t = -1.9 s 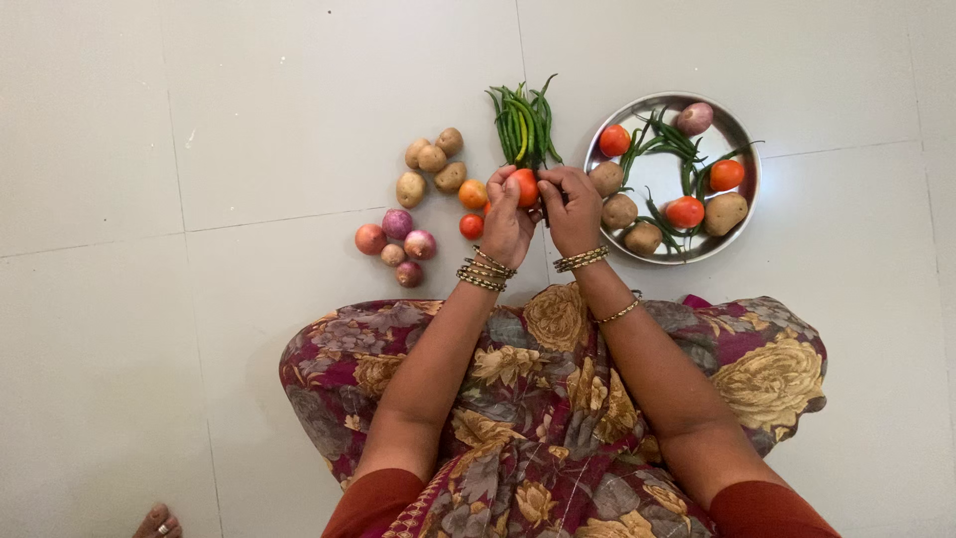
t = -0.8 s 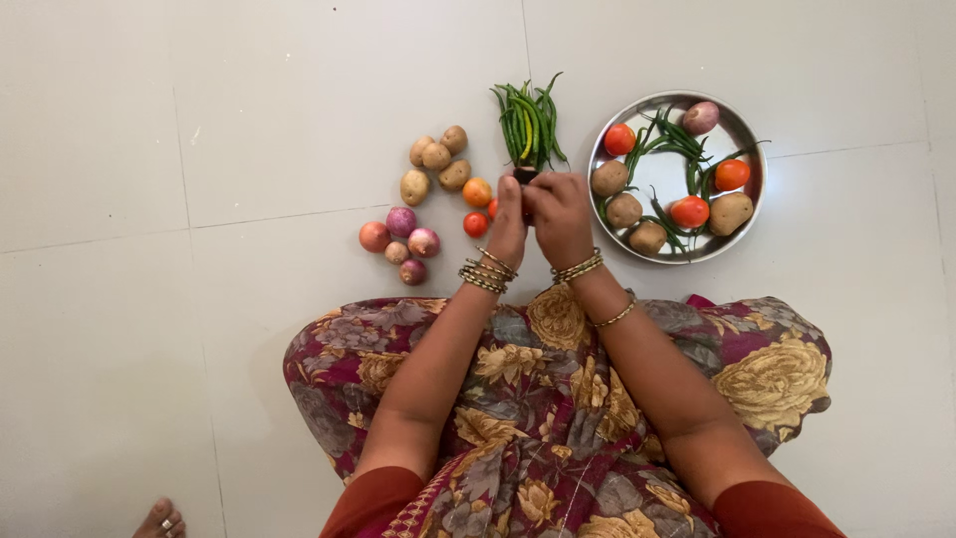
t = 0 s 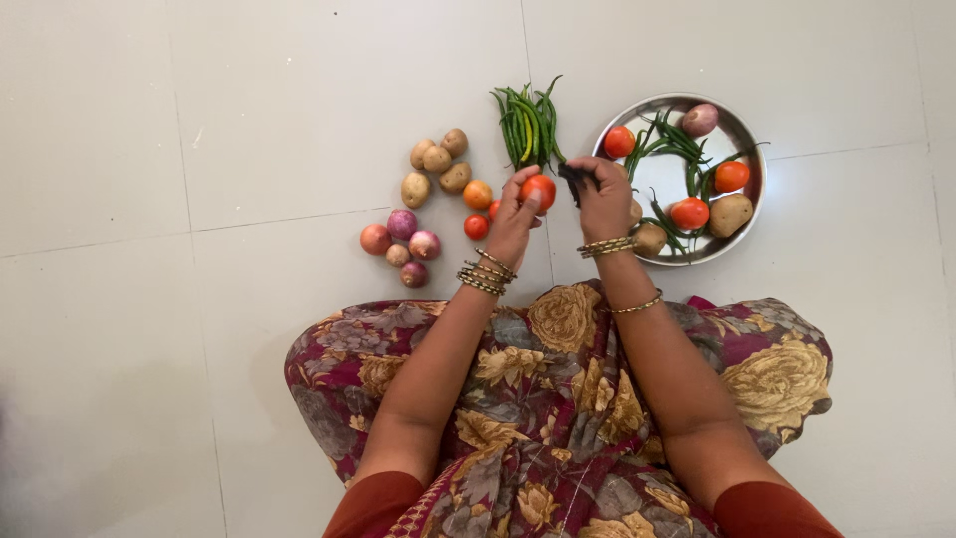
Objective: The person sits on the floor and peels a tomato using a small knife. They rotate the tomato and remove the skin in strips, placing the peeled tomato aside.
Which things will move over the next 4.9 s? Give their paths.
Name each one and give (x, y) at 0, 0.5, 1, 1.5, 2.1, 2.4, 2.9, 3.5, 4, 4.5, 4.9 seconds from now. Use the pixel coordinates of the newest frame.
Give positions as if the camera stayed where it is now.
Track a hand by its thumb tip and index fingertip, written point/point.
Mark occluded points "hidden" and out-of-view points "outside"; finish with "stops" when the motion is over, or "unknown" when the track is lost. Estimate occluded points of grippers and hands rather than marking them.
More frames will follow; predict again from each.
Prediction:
red-orange tomato: (538, 193) (527, 187) (529, 183) (544, 189) (526, 171) (536, 183) (552, 190) stops
small black cloth-like piece: (571, 181) (534, 183) (531, 191) (559, 177) (531, 185) (544, 176) (562, 166) (554, 169) stops
left hand: (537, 191)/(536, 171) (521, 185)/(526, 164) (519, 185)/(525, 166) (540, 194)/(537, 167) (516, 174)/(516, 151) (532, 181)/(534, 158) (550, 198)/(544, 170) stops
right hand: (574, 171)/(570, 165) (539, 189)/(542, 182) (536, 192)/(536, 184) (568, 168)/(556, 169) (538, 185)/(539, 180) (553, 176)/(550, 169) (572, 165)/(562, 162) (567, 167)/(560, 161) stops

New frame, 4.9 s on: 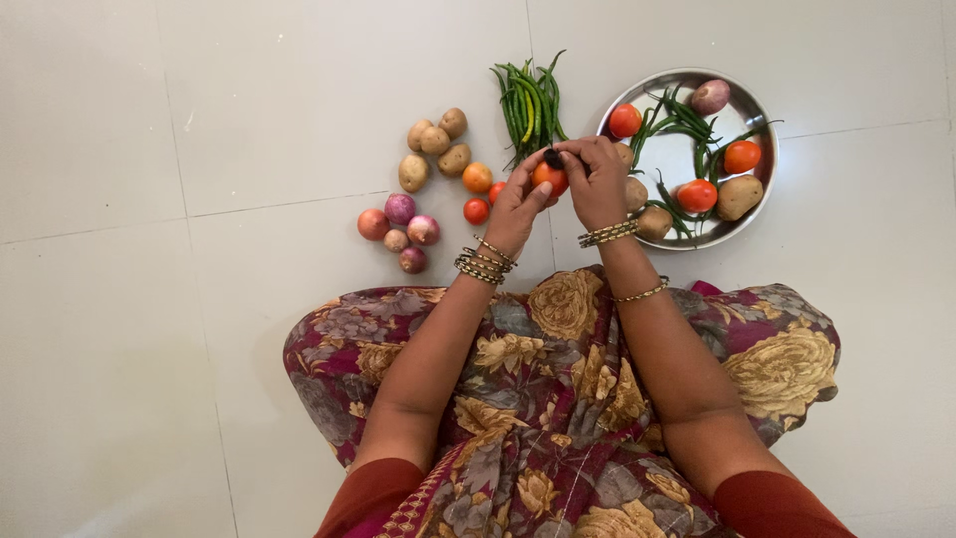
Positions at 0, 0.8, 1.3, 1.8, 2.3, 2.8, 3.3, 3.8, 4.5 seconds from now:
red-orange tomato: (550, 176) (550, 177) (547, 177) (536, 166) (559, 180) (518, 152) (543, 174) (546, 167) (528, 164)
small black cloth-like piece: (553, 158) (553, 159) (550, 159) (533, 173) (566, 150) (522, 170) (547, 160) (553, 148) (537, 182)
left hand: (549, 183)/(547, 152) (550, 183)/(548, 152) (542, 178)/(543, 155) (529, 174)/(531, 143) (564, 197)/(548, 152) (524, 170)/(509, 131) (553, 194)/(540, 152) (542, 179)/(540, 151) (527, 174)/(521, 148)
right hand: (566, 154)/(559, 148) (566, 156)/(561, 149) (563, 155)/(558, 148) (542, 173)/(542, 165) (575, 147)/(567, 145) (536, 172)/(535, 162) (559, 157)/(555, 151) (565, 148)/(560, 145) (539, 171)/(540, 166)

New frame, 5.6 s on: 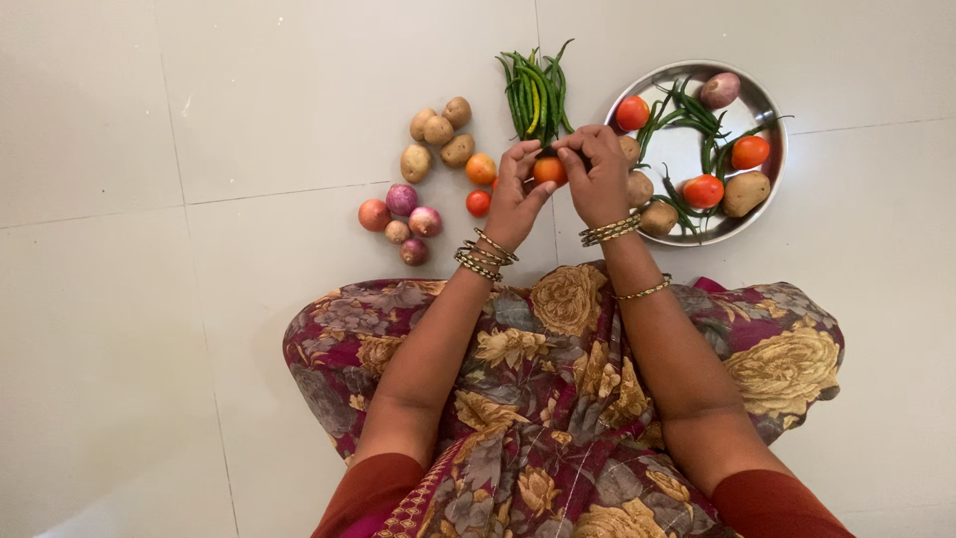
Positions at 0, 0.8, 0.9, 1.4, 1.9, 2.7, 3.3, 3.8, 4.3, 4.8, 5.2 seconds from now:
red-orange tomato: (548, 169) (525, 150) (527, 150) (552, 170) (531, 159) (533, 157) (552, 174) (548, 167) (523, 155) (532, 162) (553, 169)
small black cloth-like piece: (548, 151) (526, 167) (525, 165) (557, 146) (546, 156) (531, 166) (556, 153) (562, 149) (528, 167) (538, 159) (567, 150)
left hand: (553, 184)/(536, 146) (512, 156)/(513, 140) (516, 157)/(515, 139) (542, 176)/(543, 149) (519, 163)/(518, 142) (533, 173)/(524, 146) (554, 192)/(545, 155) (547, 182)/(541, 145) (522, 166)/(513, 141) (535, 174)/(524, 146) (548, 183)/(542, 151)
right hand: (564, 151)/(559, 146) (539, 171)/(537, 164) (541, 168)/(539, 162) (572, 145)/(565, 140) (556, 161)/(557, 154) (544, 166)/(543, 157) (567, 150)/(560, 148) (572, 145)/(563, 145) (539, 170)/(542, 160) (552, 162)/(553, 154) (580, 148)/(567, 152)

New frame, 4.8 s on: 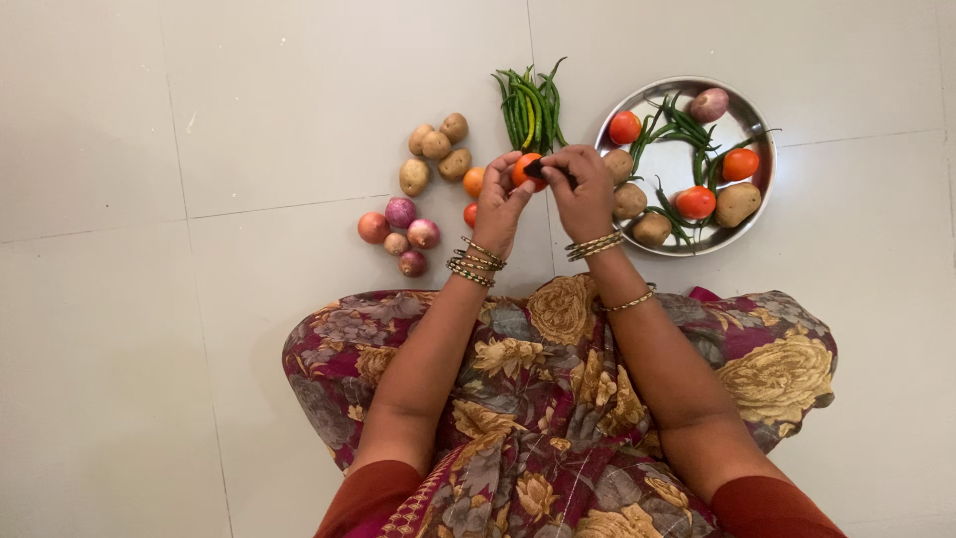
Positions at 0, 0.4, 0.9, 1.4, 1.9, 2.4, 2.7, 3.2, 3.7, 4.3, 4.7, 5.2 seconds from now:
red-orange tomato: (527, 172) (549, 179) (529, 170) (518, 160) (545, 183) (545, 182) (527, 171) (516, 167) (530, 171) (552, 186) (535, 178) (518, 168)
small black cloth-like piece: (533, 169) (562, 160) (535, 169) (524, 182) (560, 177) (554, 173) (529, 180) (521, 187) (546, 174) (562, 166) (545, 177) (521, 192)
left hand: (531, 184)/(520, 156) (544, 192)/(537, 161) (529, 179)/(523, 151) (506, 172)/(501, 155) (545, 201)/(537, 169) (544, 194)/(535, 169) (514, 177)/(513, 169) (508, 172)/(499, 163) (527, 182)/(514, 160) (552, 200)/(541, 169) (537, 190)/(526, 163) (505, 171)/(502, 159)
right hand: (548, 172)/(548, 164) (575, 158)/(562, 162) (549, 170)/(549, 164) (536, 180)/(537, 173) (563, 158)/(555, 158) (562, 158)/(555, 160) (540, 175)/(542, 167) (528, 184)/(530, 178) (550, 169)/(549, 162) (570, 158)/(559, 152) (554, 164)/(547, 157) (526, 186)/(522, 180)

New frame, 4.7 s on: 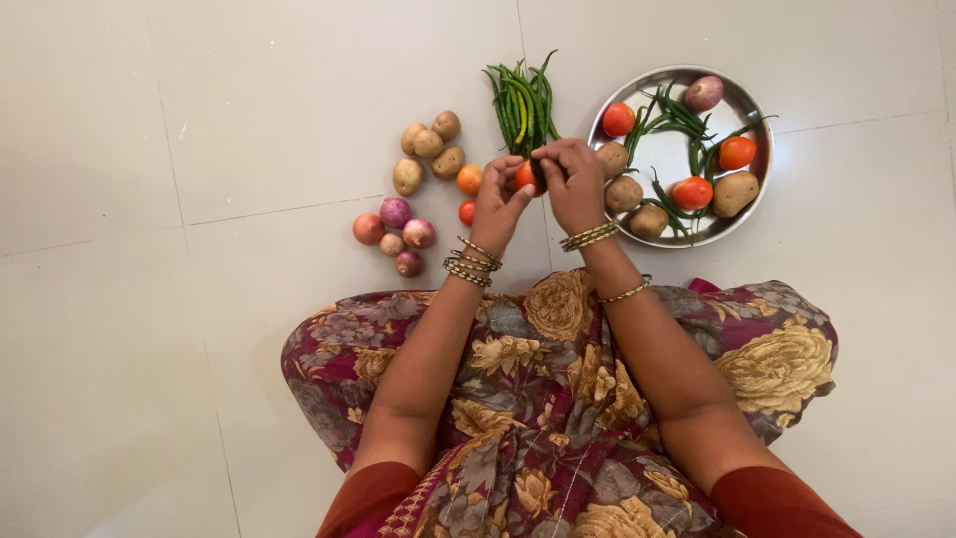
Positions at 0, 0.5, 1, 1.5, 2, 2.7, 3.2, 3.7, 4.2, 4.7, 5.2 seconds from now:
red-orange tomato: (529, 176) (511, 166) (526, 175) (542, 183) (508, 166) (524, 177) (554, 198) (516, 169) (520, 171) (534, 184) (518, 173)
small black cloth-like piece: (538, 175) (514, 190) (534, 178) (549, 159) (512, 186) (535, 179) (550, 164) (525, 186) (523, 183) (540, 171) (528, 179)
left hand: (531, 188)/(519, 162) (498, 170)/(495, 158) (526, 184)/(519, 160) (538, 198)/(534, 162) (496, 172)/(498, 154) (530, 192)/(519, 159) (556, 215)/(545, 173) (516, 188)/(502, 155) (518, 189)/(511, 155) (532, 203)/(523, 165) (521, 189)/(512, 159)
right hand: (547, 161)/(539, 154) (518, 184)/(514, 178) (538, 167)/(534, 160) (560, 150)/(551, 152) (517, 186)/(515, 171) (537, 170)/(537, 155) (553, 158)/(551, 150) (531, 176)/(530, 165) (528, 177)/(525, 166) (546, 160)/(540, 160) (537, 168)/(535, 158)

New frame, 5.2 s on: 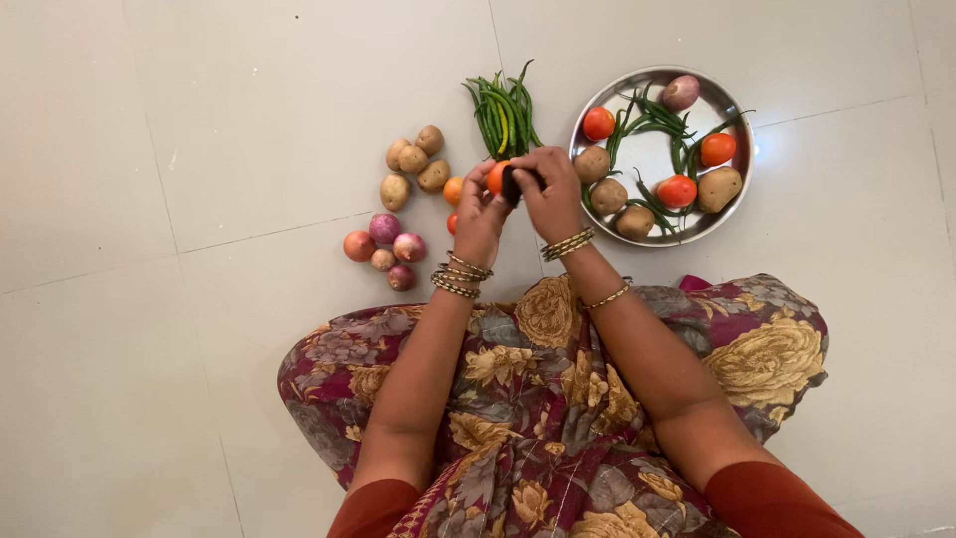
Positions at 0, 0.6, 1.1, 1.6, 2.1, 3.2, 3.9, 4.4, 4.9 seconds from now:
red-orange tomato: (502, 178) (494, 176) (517, 185) (488, 177) (503, 185) (493, 170) (518, 191) (494, 177) (515, 197)
small black cloth-like piece: (511, 184) (503, 189) (528, 170) (494, 195) (511, 186) (498, 185) (527, 184) (503, 191) (518, 192)
left hand: (505, 194)/(495, 165) (490, 184)/(485, 162) (513, 199)/(506, 165) (478, 184)/(477, 165) (502, 197)/(495, 169) (476, 174)/(482, 152) (526, 211)/(514, 167) (502, 194)/(486, 157) (530, 213)/(499, 163)
right hand: (519, 172)/(516, 163) (505, 187)/(502, 180) (532, 159)/(519, 162) (498, 189)/(494, 178) (513, 174)/(508, 164) (497, 195)/(495, 190) (528, 162)/(521, 162) (505, 189)/(501, 177) (518, 174)/(517, 172)

